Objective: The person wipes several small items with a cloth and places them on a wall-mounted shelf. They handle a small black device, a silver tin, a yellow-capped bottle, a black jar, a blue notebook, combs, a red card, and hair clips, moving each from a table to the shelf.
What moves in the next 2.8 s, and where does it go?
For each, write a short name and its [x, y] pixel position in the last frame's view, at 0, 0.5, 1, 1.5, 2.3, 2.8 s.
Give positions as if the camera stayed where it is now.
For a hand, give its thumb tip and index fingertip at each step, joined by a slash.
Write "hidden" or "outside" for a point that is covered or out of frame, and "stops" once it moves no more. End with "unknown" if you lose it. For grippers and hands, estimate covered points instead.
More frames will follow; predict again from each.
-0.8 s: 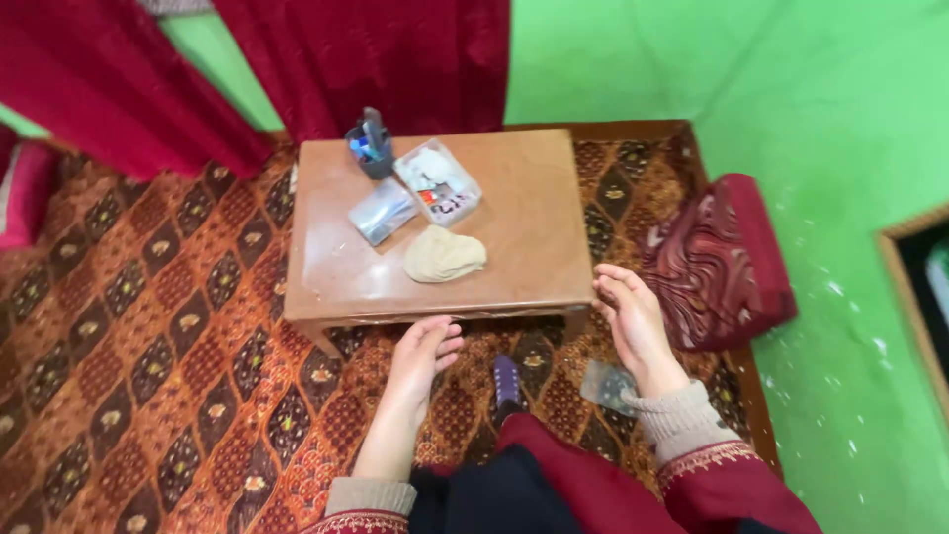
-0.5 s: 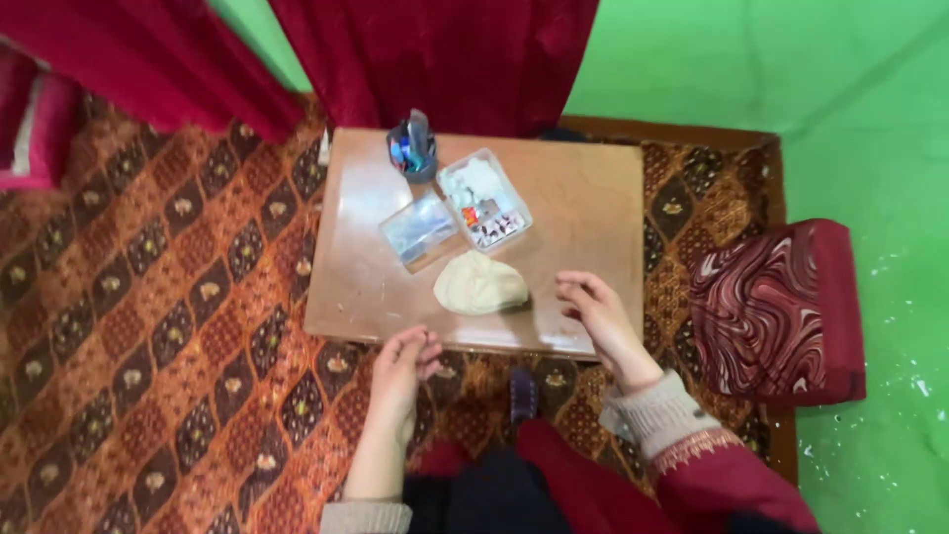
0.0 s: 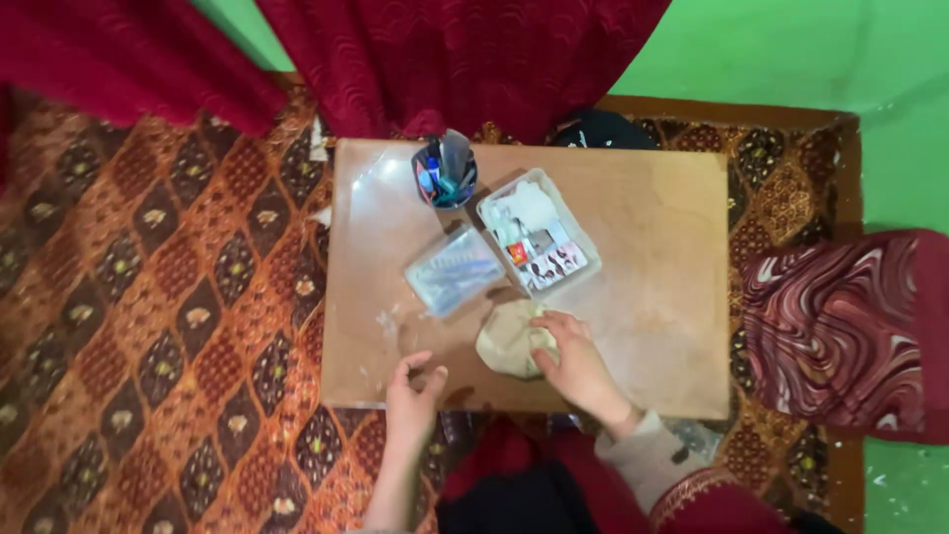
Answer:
small clear plastic container: [454, 271] [465, 264] [487, 261] [448, 268] stops
clear tub of medicines and cotton: [538, 234] [580, 229] [629, 244] stops
cream cloth: [516, 338] [516, 338] [537, 335] [570, 327] [557, 322] [557, 322]
bunch of hair clips, pens and small items: [457, 274] [467, 268] [500, 267] [534, 262] stops
left hand: [440, 367]/[429, 354] [456, 327]/[425, 258] [482, 320]/[468, 239] [428, 300]/[393, 247] [401, 296]/[401, 260] [402, 265]/[410, 257]
right hand: [538, 346]/[535, 317] [581, 304]/[582, 301] [515, 351]/[547, 313] [549, 339]/[570, 313] [456, 322]/[479, 260] [447, 309]/[477, 257]

